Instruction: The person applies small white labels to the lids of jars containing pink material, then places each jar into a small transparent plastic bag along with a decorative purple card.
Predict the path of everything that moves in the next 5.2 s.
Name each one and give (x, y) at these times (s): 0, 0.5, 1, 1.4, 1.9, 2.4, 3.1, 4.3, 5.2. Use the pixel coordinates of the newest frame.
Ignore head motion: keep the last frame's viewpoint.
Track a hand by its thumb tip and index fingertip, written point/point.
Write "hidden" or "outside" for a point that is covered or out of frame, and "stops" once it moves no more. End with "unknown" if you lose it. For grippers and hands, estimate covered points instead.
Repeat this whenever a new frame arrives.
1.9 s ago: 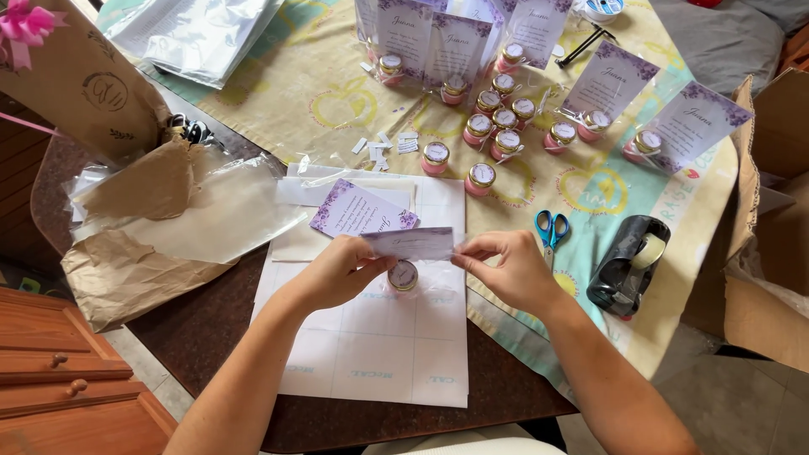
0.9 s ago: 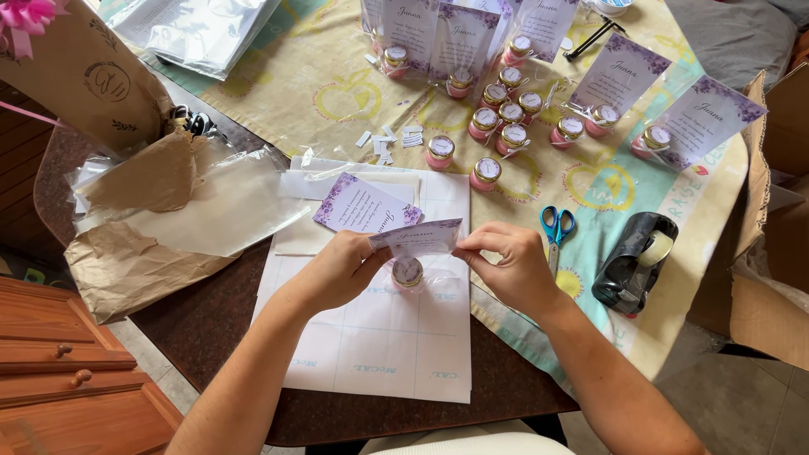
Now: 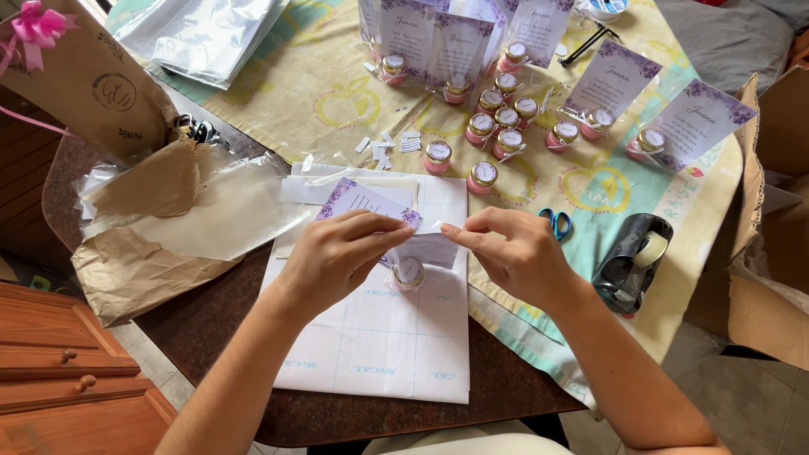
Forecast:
blue-handled scissors: (555, 230) (555, 230) (554, 242) (547, 243) (748, 369) (675, 356) (621, 341) stops
left hand: (388, 234)/(406, 239) (391, 246)/(395, 188) (452, 318)/(469, 305) (569, 316)/(564, 324) (605, 315)/(595, 318) (602, 317)/(592, 324) (530, 374)/(522, 379) (434, 314)/(429, 320) (396, 323)/(397, 286)
right hand: (471, 229)/(445, 229) (461, 245)/(462, 193) (573, 223)/(553, 226) (555, 223)/(556, 231) (743, 384)/(751, 382) (681, 372)/(691, 373) (640, 366)/(652, 360) (473, 312)/(465, 296) (487, 242)/(485, 211)

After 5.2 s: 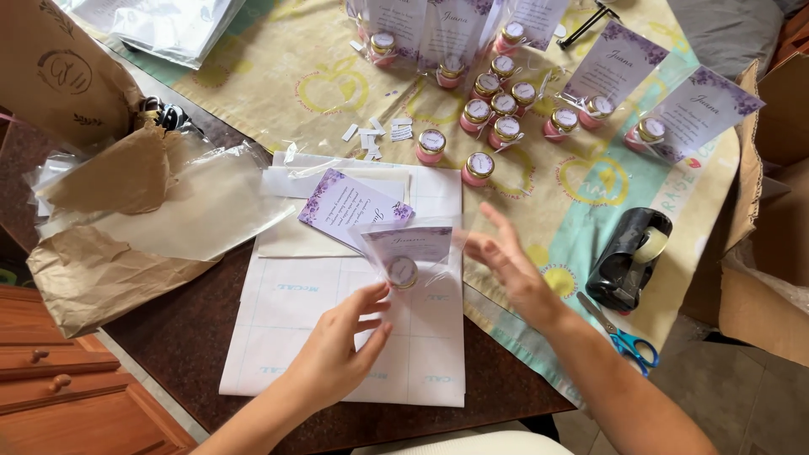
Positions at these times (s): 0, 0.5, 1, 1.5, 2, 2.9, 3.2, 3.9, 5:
clear bag with purple card and pink jar: (408, 254) (408, 254) (425, 300) (410, 288) (420, 284) (420, 287) stops
left hand: (389, 328)/(390, 287) (374, 245)/(410, 228) (383, 300)/(397, 285) (386, 293)/(397, 285) (380, 290)/(387, 287) (380, 291)/(389, 290) (404, 316)/(401, 283) (389, 304)/(394, 294) (396, 320)/(394, 287)
right hand: (485, 243)/(481, 206) (525, 317)/(579, 252) (430, 318)/(447, 277) (428, 290)/(409, 269) (461, 273)/(499, 186) (462, 273)/(490, 204) (465, 267)/(492, 197) (461, 271)/(493, 188) (465, 267)/(486, 196)

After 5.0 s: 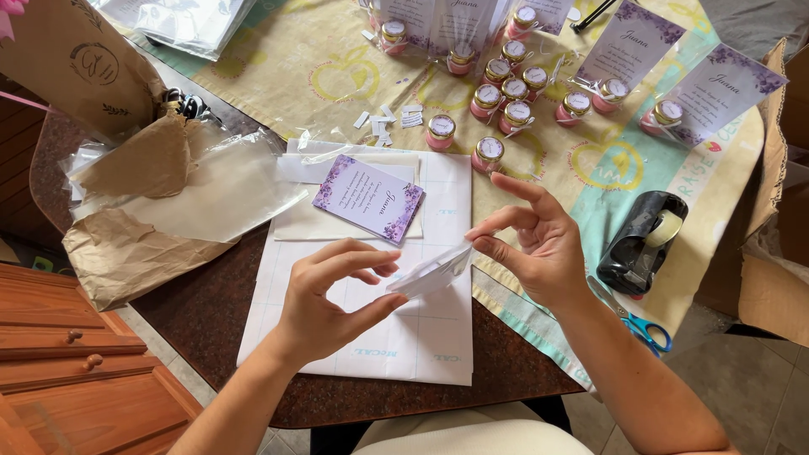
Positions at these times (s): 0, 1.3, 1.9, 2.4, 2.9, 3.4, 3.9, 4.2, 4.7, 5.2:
left hand: (405, 293)/(403, 260) (390, 294)/(393, 297) (378, 276)/(411, 278) (405, 276)/(450, 263) (391, 274)/(442, 244) (389, 274)/(442, 244) (392, 276)/(444, 245) (390, 271)/(442, 239) (388, 273)/(443, 238) (395, 275)/(449, 244)
right hand: (474, 245)/(495, 175) (478, 271)/(498, 218) (470, 263)/(491, 184) (468, 266)/(498, 188) (439, 272)/(442, 270) (434, 265)/(442, 264) (439, 265)/(456, 269) (455, 291)/(458, 294) (435, 263)/(440, 260) (435, 255)/(449, 267)

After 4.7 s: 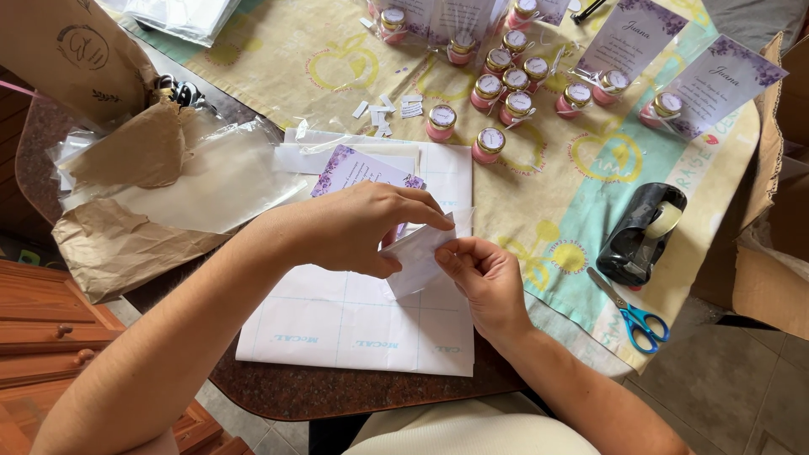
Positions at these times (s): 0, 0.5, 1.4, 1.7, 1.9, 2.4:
clear bag with purple card and pink jar: (421, 257) (423, 261) (427, 256) (425, 259) (437, 271) (569, 191)
left hand: (389, 263)/(444, 228) (396, 265)/(450, 233) (405, 288)/(451, 207) (378, 344)/(389, 300) (419, 368)/(441, 308) (433, 346)/(448, 321)
right hand: (435, 253)/(440, 251) (434, 246)/(449, 258) (444, 262)/(458, 272) (484, 261)/(479, 303) (434, 239)/(505, 271) (613, 145)/(622, 155)

